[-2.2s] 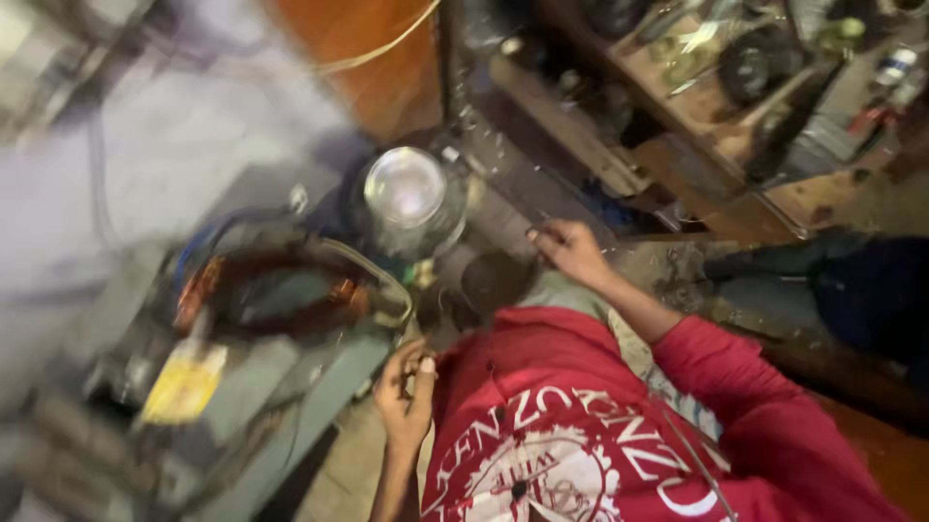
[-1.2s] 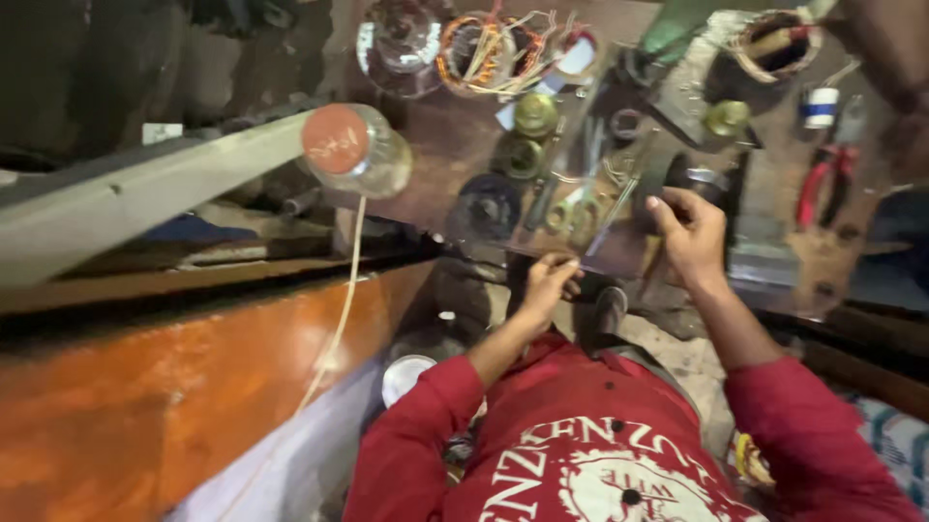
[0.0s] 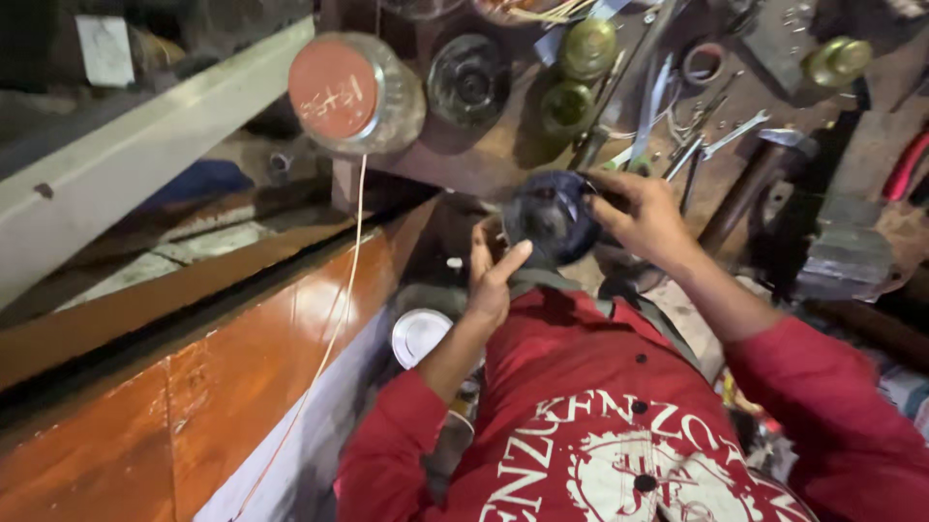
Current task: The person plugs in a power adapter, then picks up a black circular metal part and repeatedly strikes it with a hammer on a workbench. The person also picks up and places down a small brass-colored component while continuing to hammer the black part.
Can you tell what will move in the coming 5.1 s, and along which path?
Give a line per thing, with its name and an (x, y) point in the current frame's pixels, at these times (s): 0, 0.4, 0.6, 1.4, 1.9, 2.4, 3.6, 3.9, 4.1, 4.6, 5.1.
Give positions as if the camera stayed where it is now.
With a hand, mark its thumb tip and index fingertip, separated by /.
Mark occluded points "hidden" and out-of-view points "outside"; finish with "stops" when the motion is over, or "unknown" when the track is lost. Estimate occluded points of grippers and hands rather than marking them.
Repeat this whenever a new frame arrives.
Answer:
black circular motor end cover: (552, 218) (675, 240) (715, 242) (698, 230) (684, 230) (692, 236) (611, 240) (565, 237) (544, 240) (541, 233) (642, 234)
left hand: (524, 243)/(508, 219) (645, 236)/(654, 213) (691, 230)/(711, 208) (669, 216)/(686, 193) (662, 212)/(677, 195) (654, 209)/(685, 193) (616, 252)/(607, 213) (563, 243)/(548, 218) (543, 243)/(530, 219) (543, 236)/(532, 211) (640, 244)/(658, 199)
right hand: (592, 199)/(590, 168) (680, 275)/(716, 218) (703, 286)/(749, 217) (687, 282)/(727, 197) (681, 278)/(709, 210) (667, 279)/(721, 211) (606, 278)/(632, 215) (754, 132)/(763, 121) (807, 59)/(819, 29) outside (718, 211)/(704, 201)

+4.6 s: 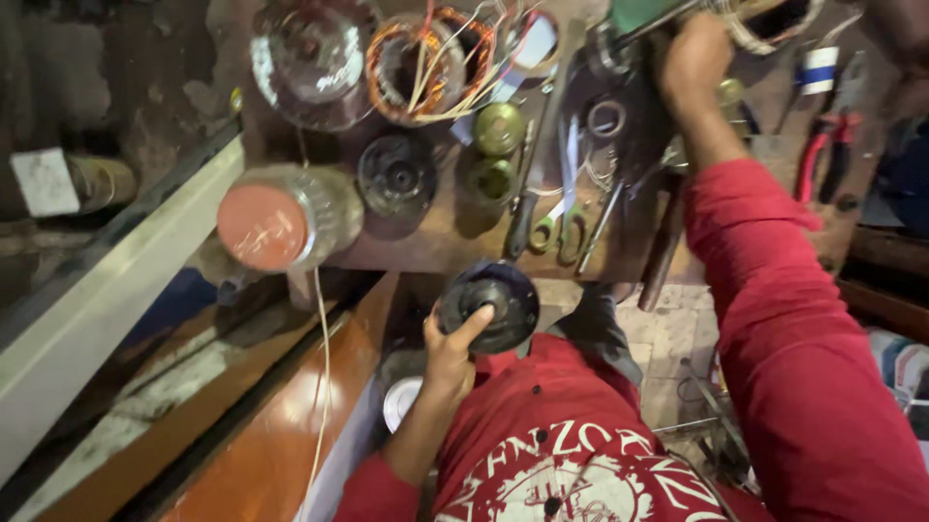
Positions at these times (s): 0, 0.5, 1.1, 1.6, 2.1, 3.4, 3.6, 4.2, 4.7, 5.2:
black circular motor end cover: (489, 307) (578, 301) (670, 335) (648, 335) (600, 347) (557, 303) (633, 290) (790, 309) (756, 300) (721, 293)
left hand: (490, 312)/(476, 287) (570, 325)/(579, 274) (671, 357)/(688, 296) (644, 351)/(653, 299) (579, 341)/(593, 306) (550, 307)/(558, 287) (629, 285)/(633, 251) (799, 318)/(805, 293) (758, 307)/(764, 282) (727, 297)/(728, 273)
right hand: (661, 33)/(673, 21) (641, 262)/(628, 253) (709, 320)/(687, 286) (739, 339)/(681, 305) (633, 307)/(601, 272) (701, 141)/(709, 114) (745, 250)/(737, 232) (801, 351)/(798, 327) (770, 337)/(767, 316) (743, 340)/(749, 302)

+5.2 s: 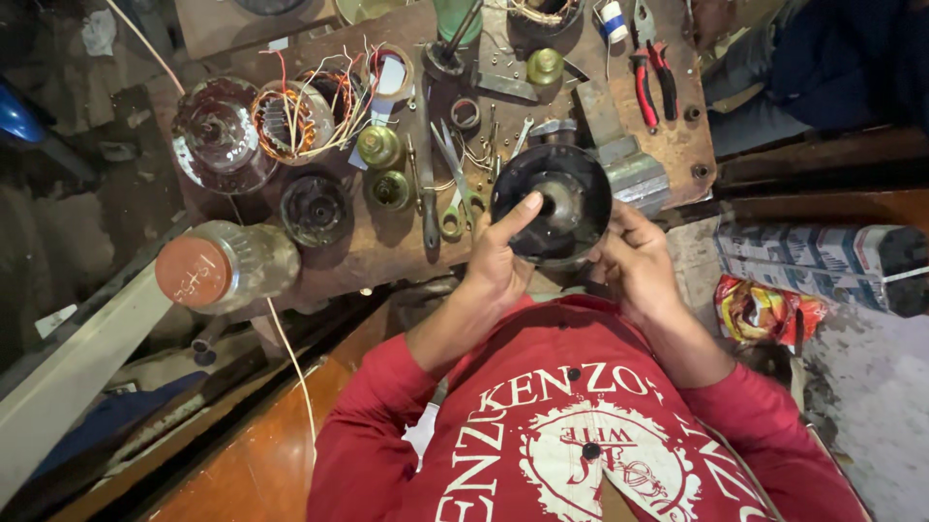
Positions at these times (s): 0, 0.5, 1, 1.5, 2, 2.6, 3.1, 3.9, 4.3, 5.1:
black circular motor end cover: (552, 204) (537, 219) (593, 220) (594, 210) (602, 201) (600, 196) stops
left hand: (534, 199)/(541, 183) (529, 219)/(525, 188) (576, 224)/(580, 215) (580, 212)/(587, 202) (588, 210)/(581, 206) (598, 209)/(580, 206) stops
right hand: (598, 241)/(591, 209) (582, 244)/(580, 209) (632, 221)/(626, 205) (631, 195)/(628, 181) (612, 214)/(621, 181) (598, 221)/(603, 179) (596, 224)/(606, 181) (596, 232)/(610, 188) stops

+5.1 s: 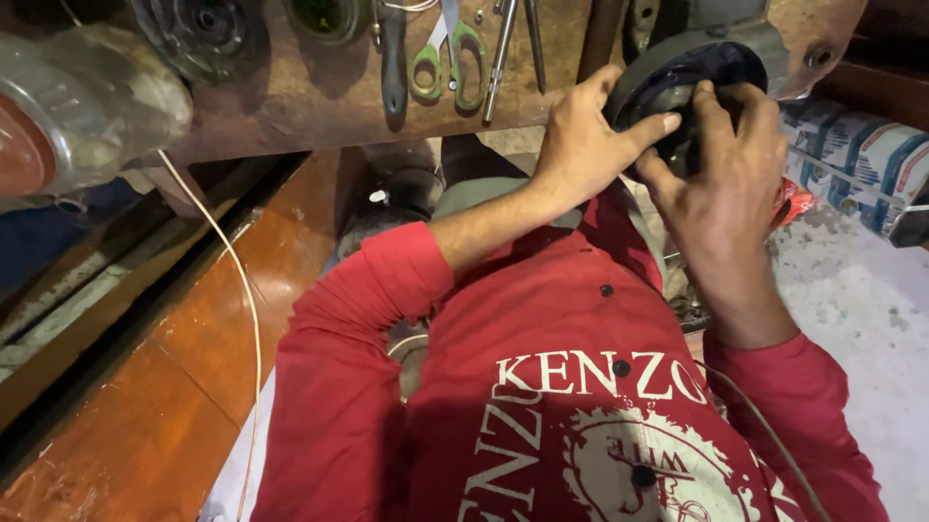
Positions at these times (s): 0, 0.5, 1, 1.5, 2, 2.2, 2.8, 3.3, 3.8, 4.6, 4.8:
wooden-handled hammer: (601, 35) (601, 35) (601, 35) (601, 35) (601, 35) (601, 35) (601, 35) (601, 35) (593, 19) outside outside
left hand: (672, 120)/(640, 95) (677, 114)/(644, 83) (665, 106)/(638, 87) (668, 112)/(635, 87) (673, 109)/(636, 87) (677, 109)/(638, 88) (679, 106)/(637, 82) (676, 102)/(621, 71) (679, 97)/(622, 79) (674, 106)/(623, 80) (678, 105)/(625, 79)
right hand: (649, 162)/(709, 91) (649, 161)/(705, 84) (658, 152)/(718, 94) (666, 145)/(729, 106) (664, 145)/(714, 106) (665, 147)/(710, 107) (671, 147)/(713, 106) (709, 146)/(758, 90) outside outside outside

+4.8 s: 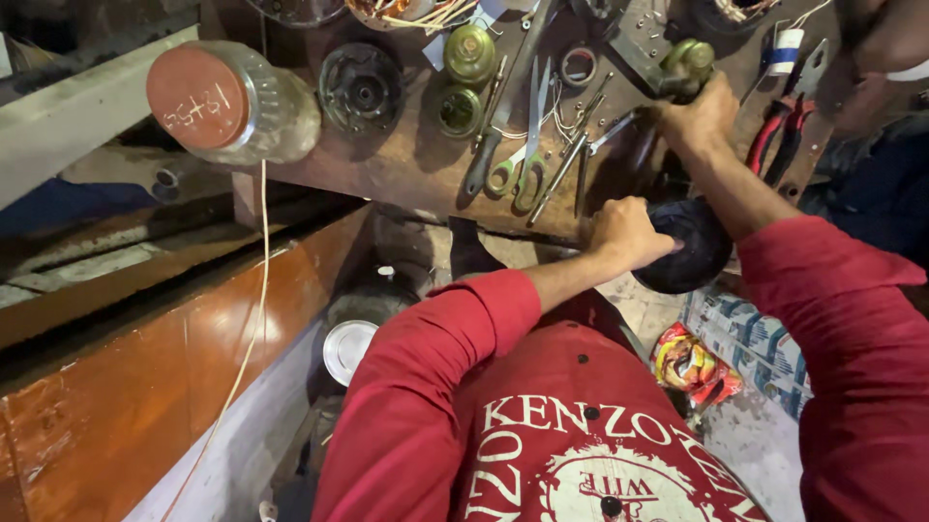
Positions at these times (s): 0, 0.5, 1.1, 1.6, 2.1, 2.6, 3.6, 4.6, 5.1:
black circular motor end cover: (682, 246) (682, 241) (681, 233) stops
wooden-handled hammer: (643, 145) (780, 114) (778, 291) (828, 275) (759, 266) (902, 304) (760, 258) (856, 266) (767, 250)
left hand: (681, 243)/(645, 219) (683, 241)/(645, 231) (675, 234)/(632, 215) (675, 230)/(640, 206) (667, 235)/(639, 220) (658, 237)/(636, 225) (667, 237)/(645, 223) (657, 228)/(633, 219) (661, 235)/(630, 225)
right hand: (658, 99)/(697, 77) (892, 62)/(907, 60) (783, 319)/(792, 284) (786, 286)/(788, 262) (778, 295)/(766, 265) (816, 295)/(805, 278) (802, 300)/(786, 270) (789, 283)/(789, 265) (765, 286)/(755, 247)

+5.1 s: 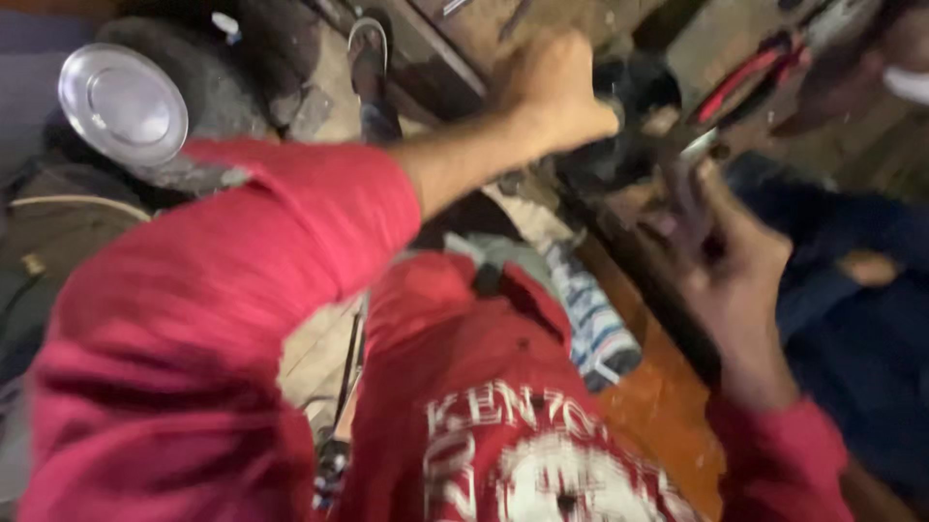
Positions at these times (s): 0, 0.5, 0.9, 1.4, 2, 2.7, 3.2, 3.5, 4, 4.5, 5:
black circular motor end cover: (621, 123) (634, 230) (541, 228) (573, 155) (599, 122) (601, 135) (603, 133) (602, 132) (606, 132) (623, 133) (618, 151)
wooden-handled hammer: (692, 188) (674, 232) (575, 251) (627, 218) (654, 194) (647, 192) (651, 184) (647, 186) (654, 185) (683, 225) (732, 210)
left hand: (593, 115)/(563, 85) (596, 236)/(604, 215) (511, 234)/(517, 214) (575, 150)/(553, 102) (605, 117)/(607, 98) (608, 126)/(591, 72) (612, 127)/(595, 64) (616, 125)/(597, 59) (613, 123)/(604, 67) (626, 122)/(617, 80) (629, 135)/(608, 125)
right hand: (669, 226)/(694, 170) (601, 280)/(658, 195) (524, 260)/(570, 219) (614, 186)/(624, 189) (627, 165)/(658, 156) (611, 164)/(659, 187) (611, 164)/(662, 182) (608, 164)/(661, 181) (614, 165)/(680, 176) (653, 272)/(710, 232) (707, 234)/(742, 182)

